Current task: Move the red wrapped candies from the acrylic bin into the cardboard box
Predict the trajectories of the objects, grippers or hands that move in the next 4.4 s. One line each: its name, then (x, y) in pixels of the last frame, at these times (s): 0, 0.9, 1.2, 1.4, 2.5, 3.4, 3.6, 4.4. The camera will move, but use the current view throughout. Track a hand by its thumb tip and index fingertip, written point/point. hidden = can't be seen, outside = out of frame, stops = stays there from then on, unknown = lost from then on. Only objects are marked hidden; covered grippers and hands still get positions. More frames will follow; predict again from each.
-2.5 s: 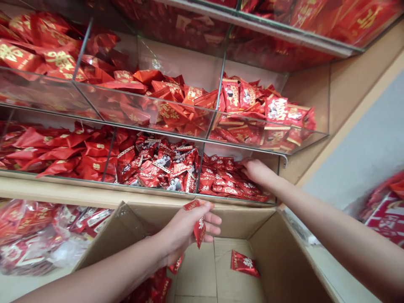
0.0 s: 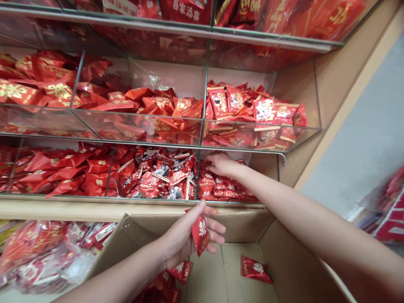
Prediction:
red wrapped candy: (201, 233) (256, 213) hidden hidden hidden hidden hidden hidden
left hand: (206, 201)/(219, 213) (246, 183)/(275, 222) (240, 180)/(239, 182) (237, 182)/(235, 183) (250, 190)/(244, 187) (253, 191)/(244, 185) (252, 188)/(245, 173) (220, 176)/(216, 170)
right hand: (208, 167)/(207, 164) (274, 226)/(257, 217) (263, 180)/(261, 184) (257, 181)/(255, 185) (264, 178)/(264, 181) (260, 190)/(260, 189) unknown

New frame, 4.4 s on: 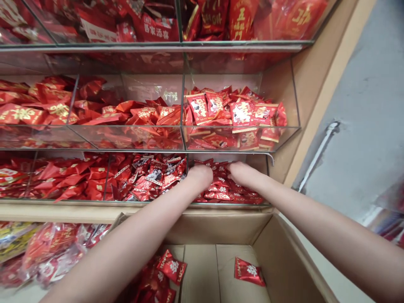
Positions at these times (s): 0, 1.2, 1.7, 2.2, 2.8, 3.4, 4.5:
right hand: (229, 174)/(228, 174) (216, 169)/(214, 169) (209, 185)/(206, 182) (220, 182)/(218, 181) (218, 181)/(218, 179) (239, 166)/(241, 168) (244, 163)/(241, 167)

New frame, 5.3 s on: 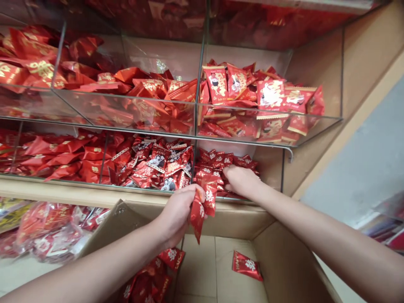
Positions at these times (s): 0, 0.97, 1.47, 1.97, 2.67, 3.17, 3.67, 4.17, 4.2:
red wrapped candy: (210, 194) (210, 194) (213, 195) (221, 216) (231, 179) hidden hidden hidden hidden
red wrapped candy: (197, 215) (199, 214) (203, 217) (198, 235) (212, 266) (215, 267) (218, 262) (219, 266) (219, 266)
left hand: (203, 201)/(204, 201) (202, 202)/(203, 200) (210, 200)/(209, 204) (214, 214)/(220, 216) (218, 241)/(223, 251) (219, 249)/(224, 263) (215, 248)/(222, 267) (216, 254)/(224, 274) (215, 254)/(224, 273)
right hand: (228, 186)/(227, 178) (232, 185)/(231, 187) (215, 192)/(221, 196) (227, 216)/(217, 188) (230, 168)/(231, 167) (229, 189)/(225, 180) (226, 187)/(222, 176) stops

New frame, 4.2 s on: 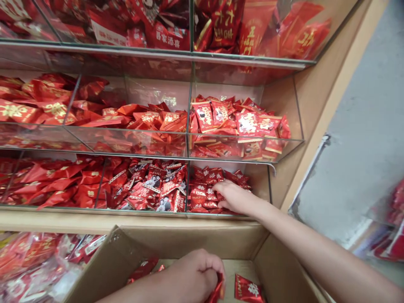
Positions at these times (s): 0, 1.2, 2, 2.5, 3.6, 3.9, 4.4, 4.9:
red wrapped candy: (217, 290) (220, 228) (242, 242) (236, 236) (223, 179) (226, 179) (230, 176) (232, 177)
left hand: (213, 277)/(223, 298) (211, 226)/(212, 224) (241, 228)/(240, 216) (237, 219)/(246, 222) (220, 185)/(222, 172) (222, 181)/(219, 177) (229, 184)/(221, 175) (228, 183)/(229, 170)
right hand: (220, 206)/(215, 195) (234, 245)/(235, 245) (267, 249)/(256, 248) (245, 252)/(232, 231) (231, 173)/(224, 173) (230, 178)/(227, 174) (236, 181)/(232, 166) (238, 181)/(232, 172)

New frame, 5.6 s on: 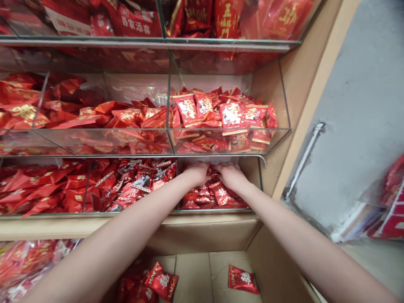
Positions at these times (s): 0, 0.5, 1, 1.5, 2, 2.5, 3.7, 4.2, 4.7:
left hand: (212, 178)/(209, 169) (212, 178)/(210, 174) (213, 180)/(215, 175) (226, 206)/(221, 198) (219, 196)/(219, 192) outside outside outside/(203, 297) outside/(204, 277)
right hand: (220, 173)/(213, 169) (224, 175)/(221, 173) (231, 173)/(224, 172) (236, 197)/(233, 199) (231, 188)/(229, 192) (208, 175)/(206, 170) outside unknown

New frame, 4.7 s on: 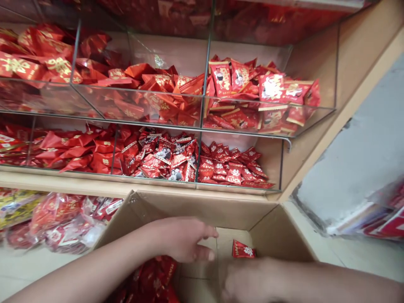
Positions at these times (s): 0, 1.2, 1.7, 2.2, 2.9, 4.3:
red wrapped candy: hidden (229, 207) (232, 195) (249, 165) (249, 169) hidden
left hand: (214, 258)/(219, 235) (225, 202)/(218, 182) (221, 181)/(221, 169) (238, 181)/(243, 171) (242, 177)/(247, 164) (240, 161)/(242, 156)
right hand: outside (236, 195)/(243, 207) (254, 207)/(247, 199) (262, 170)/(264, 174) (256, 174)/(256, 180) (243, 135)/(239, 132)

